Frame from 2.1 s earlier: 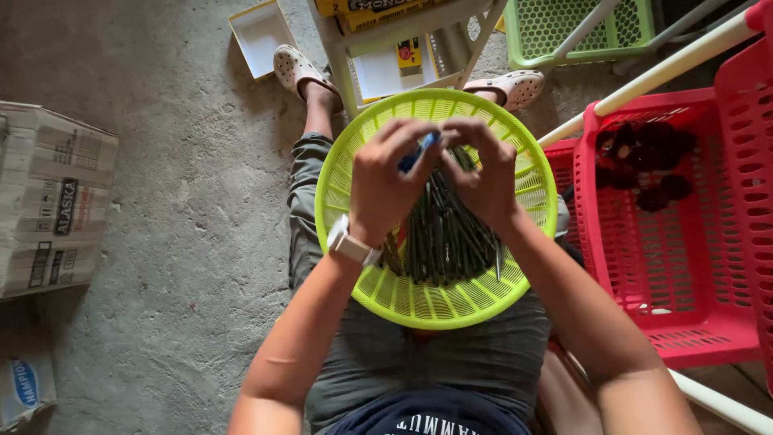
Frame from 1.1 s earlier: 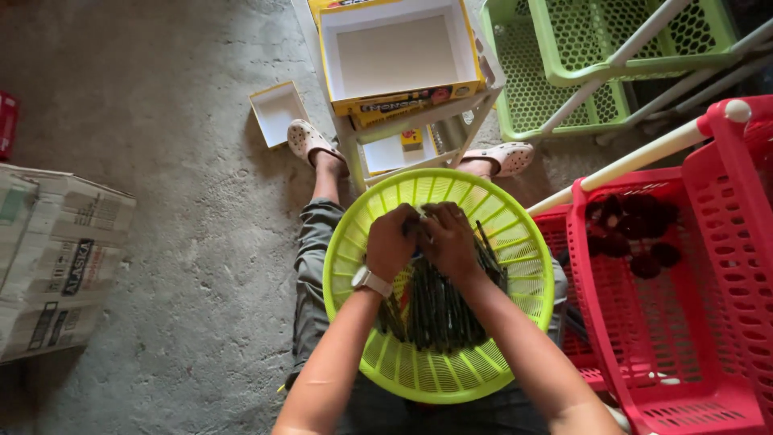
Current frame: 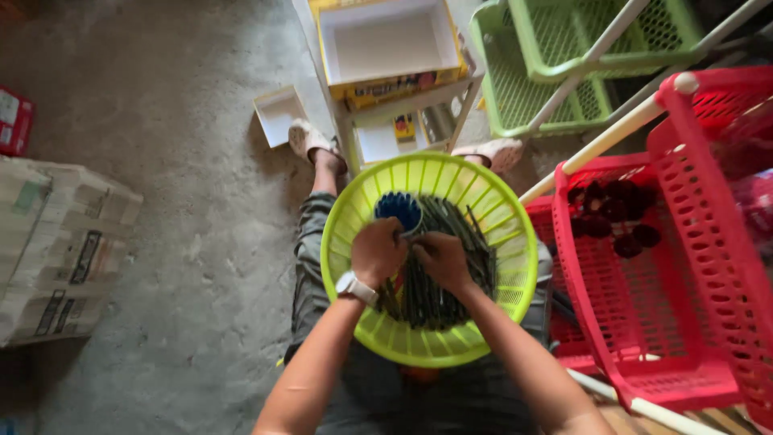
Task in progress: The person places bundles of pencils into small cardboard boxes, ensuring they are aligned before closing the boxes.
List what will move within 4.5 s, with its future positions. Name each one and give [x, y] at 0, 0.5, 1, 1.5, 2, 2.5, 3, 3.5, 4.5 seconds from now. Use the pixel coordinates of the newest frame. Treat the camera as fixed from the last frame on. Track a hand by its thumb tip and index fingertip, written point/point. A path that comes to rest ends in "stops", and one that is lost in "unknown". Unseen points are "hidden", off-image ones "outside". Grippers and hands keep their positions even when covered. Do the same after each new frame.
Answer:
round tub of blue pens: [397, 215] [397, 215] [397, 215] [397, 215] [397, 215] [397, 215] [397, 215] [369, 222] [378, 229]
blue-capped pen: hidden hidden hidden [420, 263] [414, 293] [410, 291] [415, 272] [387, 220] [380, 205]
left hand: [403, 233]/[399, 233] [383, 271]/[383, 269] [382, 260]/[383, 262] [398, 264]/[393, 267] [396, 291]/[395, 274] [397, 295]/[387, 293] [402, 293]/[396, 288] [366, 254]/[354, 227] [384, 256]/[366, 225]
right hand: [416, 246]/[414, 239] [388, 297]/[395, 291] [395, 283]/[402, 280] [439, 270]/[438, 263] [430, 295]/[435, 280] [427, 286]/[431, 277] [431, 265]/[437, 254] [409, 222]/[413, 212] [389, 197]/[392, 192]

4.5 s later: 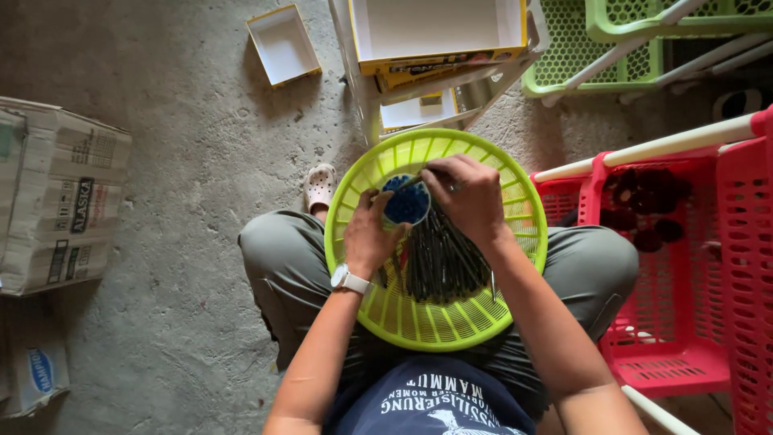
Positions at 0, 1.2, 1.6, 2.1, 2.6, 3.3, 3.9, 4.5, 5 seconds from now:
left hand: [407, 227]/[389, 192] [411, 238]/[395, 189] [418, 221]/[395, 180] [415, 225]/[396, 183] [402, 231]/[363, 184] [380, 240]/[368, 234] [365, 236]/[355, 221] [405, 185]/[404, 166] [405, 148]/[409, 140]
right hand: [425, 174]/[429, 168] [423, 197]/[420, 192] [419, 191]/[417, 182] [419, 189]/[419, 184] [433, 229]/[428, 229] [380, 283]/[370, 273] [384, 283]/[385, 279] [408, 219]/[402, 207] [394, 166]/[397, 163]

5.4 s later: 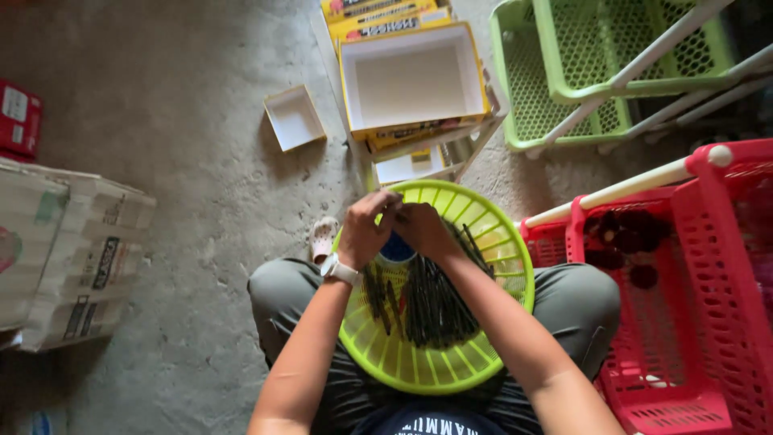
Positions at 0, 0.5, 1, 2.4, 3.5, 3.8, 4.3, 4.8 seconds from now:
left hand: [394, 206]/[397, 200] [395, 203]/[398, 197] [383, 218]/[384, 210] [368, 219]/[365, 212] [383, 220]/[387, 214] [388, 221]/[389, 218] [391, 232]/[397, 226] [389, 241]/[390, 233]
right hand: [390, 221]/[395, 220] [387, 219]/[395, 218] [380, 247]/[392, 227] [382, 264]/[384, 230] [412, 242]/[402, 233] [401, 239]/[396, 228] stops

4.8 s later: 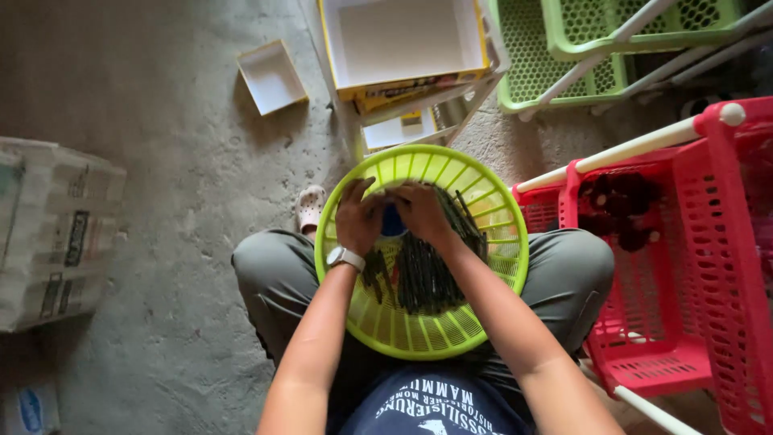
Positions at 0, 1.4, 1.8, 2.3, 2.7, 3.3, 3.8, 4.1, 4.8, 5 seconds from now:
round tub of blue pens: [391, 219] [391, 199] [392, 207] [404, 209] [667, 271] outside outside outside stops
large open yellow box with white interior: [405, 41] [405, 41] [405, 41] [405, 41] [405, 41] [405, 41] [405, 41] [405, 41] [439, 242] [415, 236]
left hand: [381, 208]/[382, 199] [382, 185]/[382, 178] [422, 228]/[405, 180] [420, 230]/[423, 185] [664, 316]/outside outside [755, 165]/outside [476, 87]/[465, 31] [423, 284]/[428, 275] [410, 265]/[411, 264]
right hand: [394, 203]/[389, 194] [404, 289]/[393, 276] [427, 278]/[427, 261] [426, 263]/[446, 212] [563, 234]/[663, 173] [756, 153]/outside outside outside [494, 240]/[495, 221] [467, 241]/[479, 234]

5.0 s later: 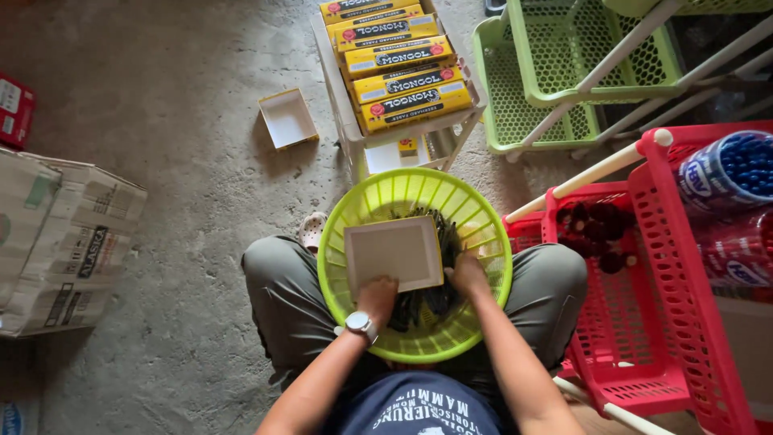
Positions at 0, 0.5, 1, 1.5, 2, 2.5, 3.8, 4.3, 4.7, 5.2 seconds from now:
black pen: hidden [458, 225] [428, 235] stops
left hand: [390, 288]/[391, 287] [388, 269]/[382, 256] [403, 286]/[404, 264] [403, 283]/[407, 282] [404, 278]/[407, 278] [407, 289]/[403, 280] [406, 287]/[411, 271] [406, 283]/[412, 277] stops
right hand: [445, 270]/[457, 265] [446, 252]/[456, 251] [417, 263]/[427, 257] [427, 260]/[431, 253] [447, 245]/[449, 243] [440, 248]/[444, 248] [429, 261]/[436, 261] [423, 257]/[431, 252] [449, 253]/[464, 239] [455, 234]/[460, 230]

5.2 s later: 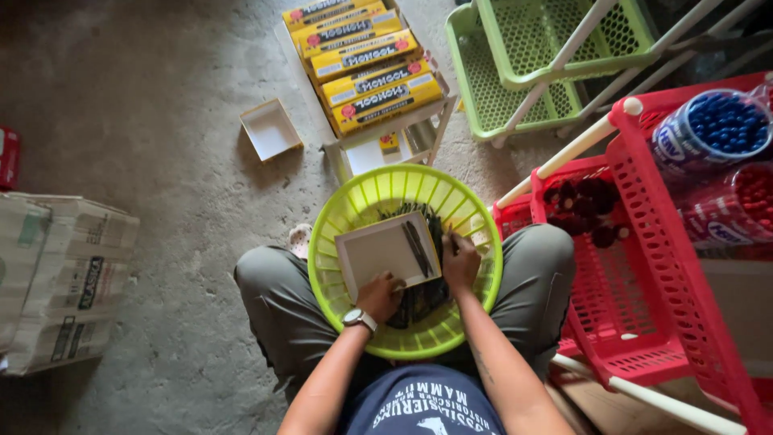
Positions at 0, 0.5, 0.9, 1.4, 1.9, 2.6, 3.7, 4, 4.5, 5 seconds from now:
red pen: hidden [416, 261] [401, 257] [441, 230] stops
black pen: hidden hidden hidden hidden hidden hidden hidden hidden [439, 244] [414, 258]
left hand: [400, 292]/[403, 286] [406, 278]/[402, 282] [380, 259]/[383, 265] [398, 281]/[398, 279] [401, 292]/[399, 287] [397, 287]/[399, 267] [406, 296]/[404, 277] [405, 296]/[403, 278] [397, 279]/[389, 251] [397, 288]/[395, 270]
right hand: [444, 237]/[449, 232] [428, 243]/[428, 246] [425, 249]/[424, 248] [448, 250]/[454, 239] [441, 254]/[442, 261] [408, 278]/[414, 272] [440, 252]/[447, 249] [433, 261]/[441, 259] [445, 235]/[446, 234] [402, 251]/[412, 247]

